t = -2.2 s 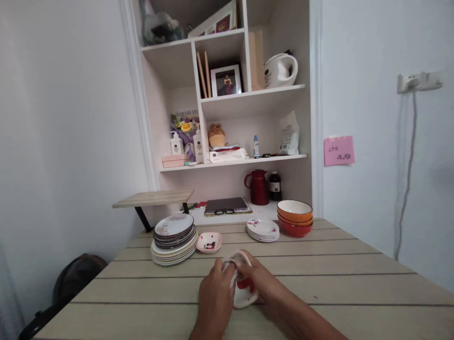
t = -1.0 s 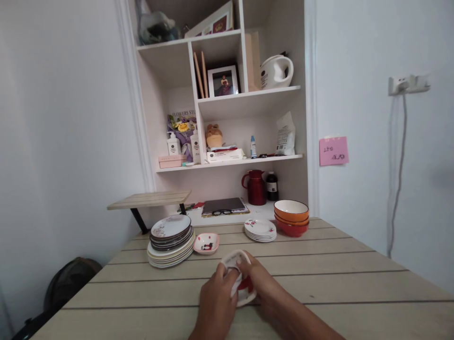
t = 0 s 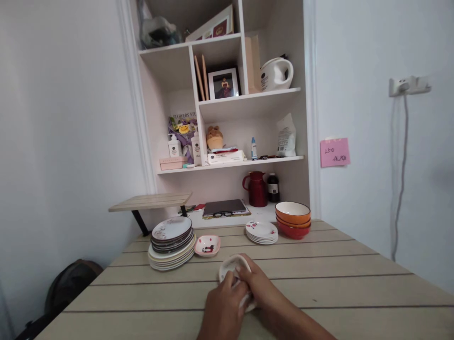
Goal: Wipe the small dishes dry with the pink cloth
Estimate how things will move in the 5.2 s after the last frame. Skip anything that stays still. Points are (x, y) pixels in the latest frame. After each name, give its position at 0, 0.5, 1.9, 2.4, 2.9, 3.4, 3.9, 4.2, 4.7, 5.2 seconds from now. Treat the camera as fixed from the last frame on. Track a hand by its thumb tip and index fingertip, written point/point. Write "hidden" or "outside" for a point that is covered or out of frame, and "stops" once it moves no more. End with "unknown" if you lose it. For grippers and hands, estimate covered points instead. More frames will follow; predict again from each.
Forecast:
small square white dish with red print: (238, 280) (241, 281) (239, 279) (240, 284) (238, 280) (239, 282) (243, 277) (245, 272) (251, 268) (250, 271)
pale pink cloth: (238, 285) (236, 278) (241, 289) (233, 285) (239, 286) (241, 290) (239, 280) (249, 275) (249, 274) (243, 264)
left hand: (240, 299)/(249, 291) (229, 296)/(239, 281) (239, 297)/(247, 288) (235, 290)/(239, 274) (234, 296)/(243, 285) (241, 299)/(249, 289) (239, 291)/(241, 273) (249, 283)/(253, 271) (249, 282)/(252, 272) (244, 276)/(241, 256)
right hand: (235, 266)/(235, 266) (236, 265)/(235, 264) (235, 266)/(234, 265) (232, 268)/(230, 267) (233, 265)/(233, 268) (233, 267)/(232, 267) (238, 259)/(238, 261) (243, 257)/(243, 260) (248, 250)/(248, 251) (245, 249)/(244, 251)

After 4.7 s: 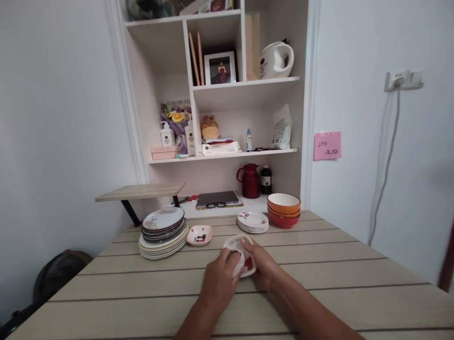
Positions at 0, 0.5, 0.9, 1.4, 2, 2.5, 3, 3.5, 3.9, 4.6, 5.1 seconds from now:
small square white dish with red print: (240, 256) (239, 259) (239, 255) (233, 261) stops
pale pink cloth: (238, 262) (232, 253) (234, 253) (222, 252) (220, 250) (225, 253) (231, 258) (236, 261) (223, 257) (232, 260) (230, 260)
left hand: (237, 269)/(241, 260) (233, 263)/(231, 245) (228, 270)/(239, 263) (220, 260)/(227, 252) (220, 260)/(227, 252) (224, 263)/(233, 257) (231, 274)/(243, 273) (230, 275)/(241, 274) (222, 263)/(228, 251) (229, 274)/(241, 264) (226, 271)/(236, 258)
right hand: (238, 239)/(238, 241) (235, 238)/(234, 240) (239, 235)/(236, 238) (231, 242)/(227, 245) (230, 244)/(227, 246) (229, 247)/(225, 247) unknown

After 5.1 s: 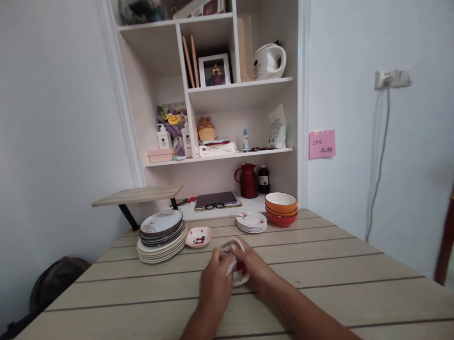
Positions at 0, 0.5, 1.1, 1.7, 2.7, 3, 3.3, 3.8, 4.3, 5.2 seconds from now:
pale pink cloth: (230, 262) (236, 260) (232, 258) (224, 254) (233, 266) (223, 259) (229, 256) (224, 257) (229, 263) (224, 258)
left hand: (226, 272)/(236, 259) (229, 276)/(239, 273) (226, 274)/(235, 266) (221, 266)/(227, 255) (230, 278)/(237, 270) (222, 266)/(228, 252) (225, 270)/(230, 257) (222, 266)/(227, 252) (229, 271)/(234, 265) (224, 264)/(228, 256)

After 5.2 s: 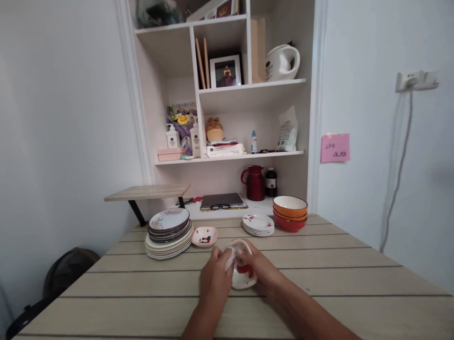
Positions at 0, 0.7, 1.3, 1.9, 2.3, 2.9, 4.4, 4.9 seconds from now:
left hand: (230, 265)/(234, 257) (229, 265)/(234, 255) (232, 269)/(236, 258) (235, 271)/(239, 264) (233, 273)/(236, 260) (230, 271)/(232, 256) (229, 265)/(234, 257) (232, 273)/(241, 268)

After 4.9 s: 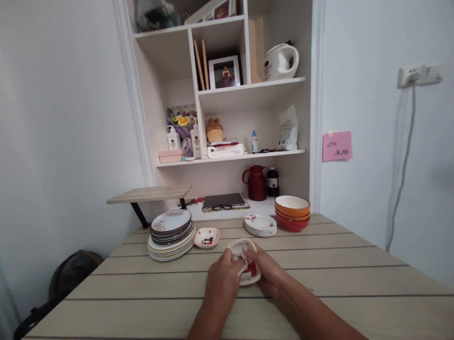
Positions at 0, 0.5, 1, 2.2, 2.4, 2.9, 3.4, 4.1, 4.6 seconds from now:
pale pink cloth: (240, 263) (240, 265) (233, 259) (233, 265) (234, 260) (236, 266) (238, 263) (235, 258) (232, 258)
left hand: (235, 274)/(244, 269) (236, 274)/(241, 266) (230, 268)/(234, 257) (233, 268)/(238, 261) (230, 267)/(234, 253) (235, 270)/(240, 265) (235, 273)/(239, 262) (232, 268)/(232, 255) (231, 263)/(232, 248)

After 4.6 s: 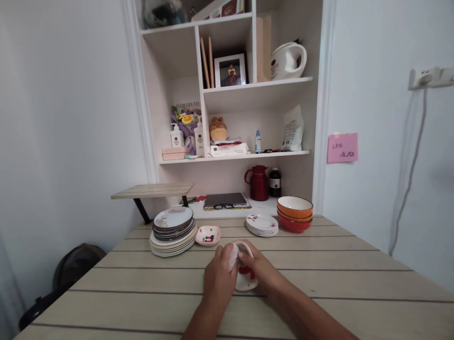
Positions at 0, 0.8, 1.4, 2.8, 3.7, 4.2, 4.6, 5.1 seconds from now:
left hand: (232, 262)/(233, 246) (237, 270)/(246, 256) (234, 267)/(238, 249) (234, 264)/(236, 251) (233, 259)/(233, 255) (232, 260)/(236, 254) (237, 267)/(241, 262) (230, 258)/(233, 254)
right hand: (237, 253)/(234, 248) (244, 261)/(237, 246) (238, 255)/(234, 247) (236, 256)/(234, 248) (239, 254)/(236, 247) (236, 255)/(233, 250) (241, 252)/(239, 248) (236, 253)/(234, 249)

